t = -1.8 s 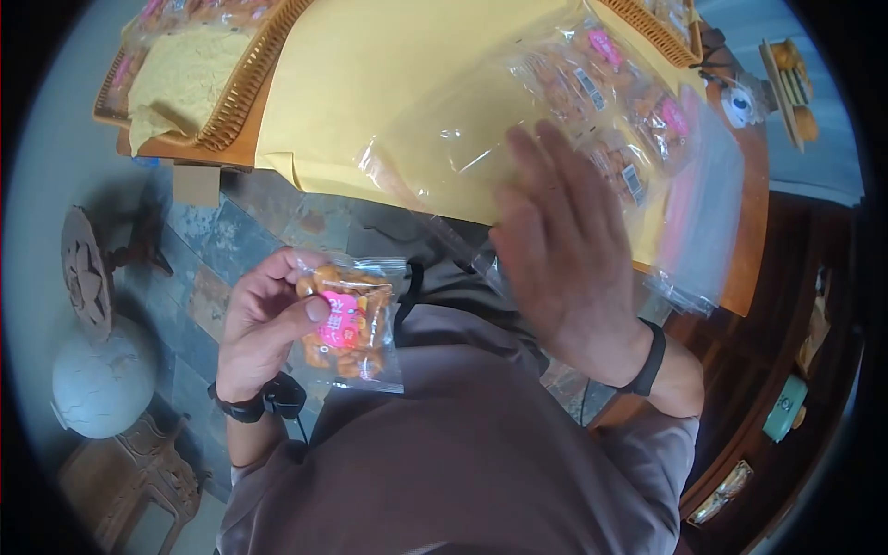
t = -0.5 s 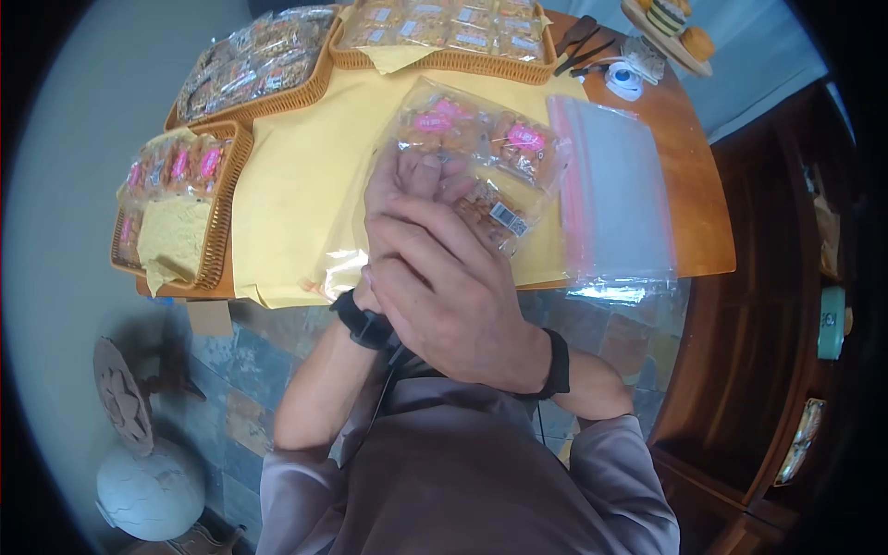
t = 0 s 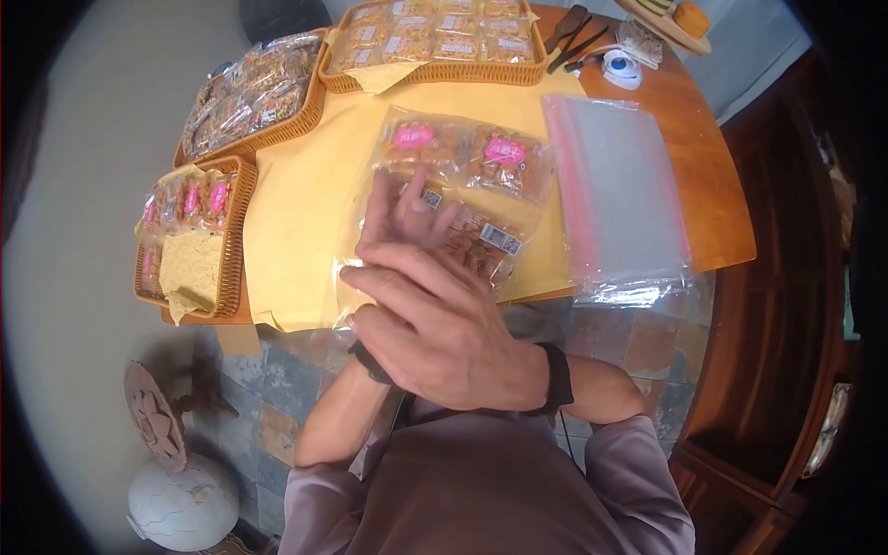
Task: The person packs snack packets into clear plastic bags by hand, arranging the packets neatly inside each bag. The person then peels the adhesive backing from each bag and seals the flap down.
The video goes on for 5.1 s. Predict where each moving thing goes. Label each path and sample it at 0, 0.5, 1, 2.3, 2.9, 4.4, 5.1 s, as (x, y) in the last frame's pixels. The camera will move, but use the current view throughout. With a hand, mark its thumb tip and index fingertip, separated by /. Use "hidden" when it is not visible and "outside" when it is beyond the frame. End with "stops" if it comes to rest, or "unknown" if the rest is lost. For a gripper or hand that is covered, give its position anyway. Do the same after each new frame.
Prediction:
snack packet with pink label: (419, 144) (417, 132) hidden hidden hidden (445, 130) (445, 130)
clear plastic bag of snack packets: (433, 222) (430, 219) (494, 270) stops
left hand: (388, 215)/(397, 173) (429, 197)/(408, 159) (360, 422)/(359, 410) (375, 487)/(359, 479) (336, 505)/(328, 496) (413, 399)/(420, 389) (397, 387)/(388, 389)
right hand: (378, 337)/(375, 317) (373, 333)/(373, 308) (512, 408)/(530, 378) (531, 413)/(537, 411) (533, 469)/(533, 455) (484, 398)/(468, 355) (460, 379)/(466, 371)

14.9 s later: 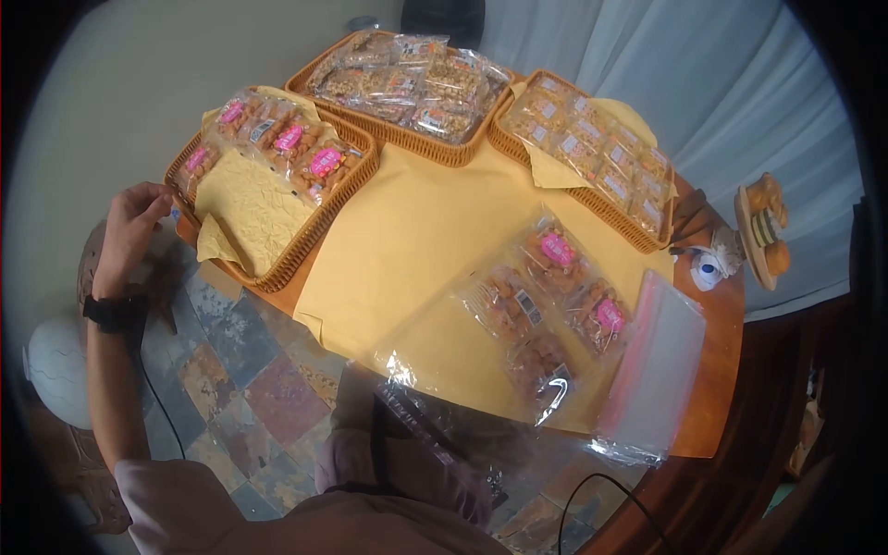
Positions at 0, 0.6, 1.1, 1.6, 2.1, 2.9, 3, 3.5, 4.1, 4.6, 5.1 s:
left hand: (167, 196)/(171, 199) (170, 202)/(175, 207) (190, 211)/(194, 214) (397, 449)/(402, 437) (564, 420)/(583, 401) (579, 410)/(587, 369) (581, 407)/(584, 370) (571, 398)/(570, 370) (584, 400)/(579, 349) (583, 395)/(575, 337) (579, 389)/(566, 341)
right hand: (745, 423)/(737, 436) (748, 413)/(743, 426) (764, 416)/(760, 428) (714, 414)/(705, 401) (639, 414)/(646, 402) (608, 416)/(617, 405) (607, 415)/(615, 404) (591, 410)/(601, 397) (608, 405)/(652, 350) (608, 398)/(657, 381) (602, 396)/(650, 386)

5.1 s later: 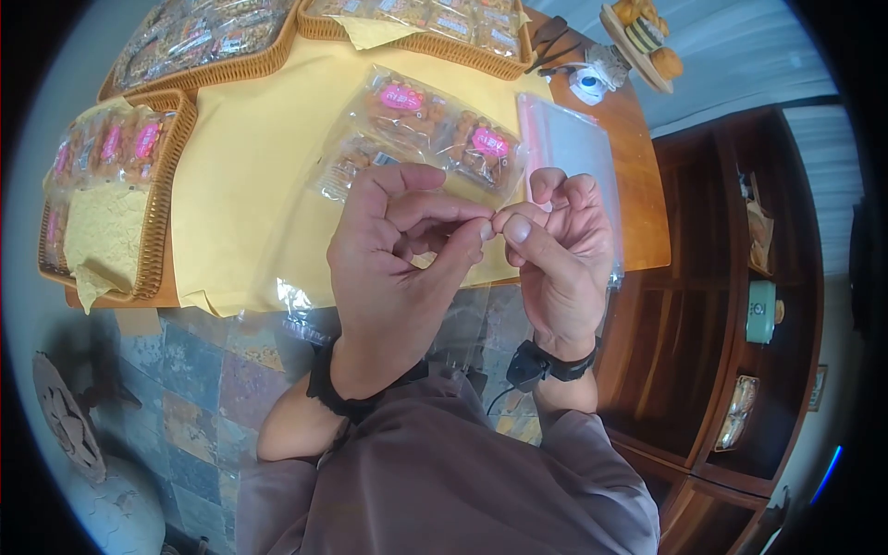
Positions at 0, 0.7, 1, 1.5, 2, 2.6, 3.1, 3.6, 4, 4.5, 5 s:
left hand: (479, 223)/(436, 176) (462, 221)/(420, 204) (459, 216)/(437, 196) (470, 215)/(492, 208) (567, 339)/(541, 359) (508, 257)/(509, 259) (544, 297)/(538, 262) (550, 306)/(557, 290) (531, 282)/(538, 264) (543, 308)/(539, 266) (530, 344)/(534, 322)
right hand: (512, 223)/(567, 194) (502, 232)/(566, 210) (500, 233)/(563, 215) (557, 215)/(586, 196) (579, 241)/(609, 220) (550, 360)/(563, 371) (543, 337)/(556, 346) (555, 341)/(563, 339) (559, 344)/(533, 334) (553, 357)/(514, 353) (535, 391)/(497, 388)

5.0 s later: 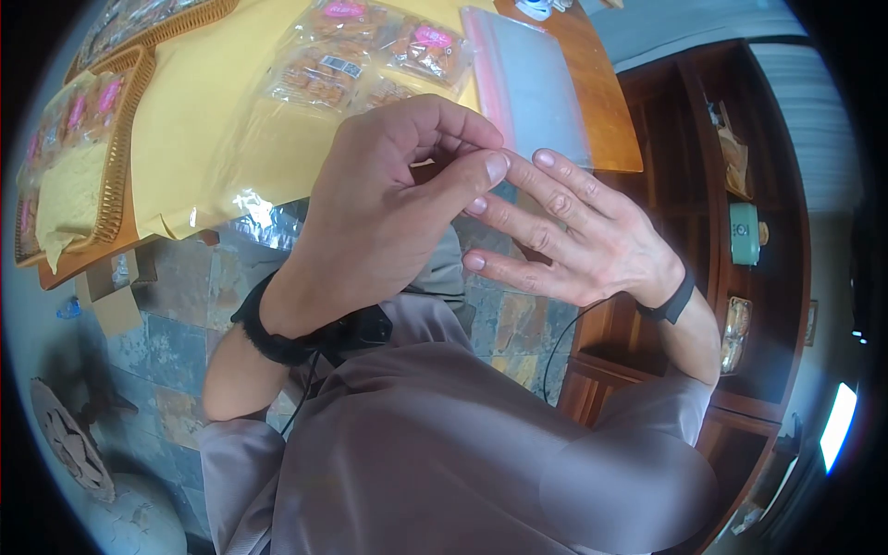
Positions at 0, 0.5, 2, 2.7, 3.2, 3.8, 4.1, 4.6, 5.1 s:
left hand: (491, 169)/(492, 150) (428, 130)/(447, 119) (527, 134)/(534, 139) (536, 165)/(528, 164) (570, 175)/(573, 173) (575, 210)/(573, 201) (513, 285)/(530, 249) (498, 377)/(502, 382) (399, 342)/(417, 339)
right hand: (515, 255)/(467, 243) (504, 226)/(454, 207) (559, 163)/(525, 175) (539, 166)/(523, 160) (581, 210)/(576, 185) (580, 209)/(574, 212) (664, 333)/(598, 283) (598, 358)/(523, 328) (474, 379)/(471, 369)

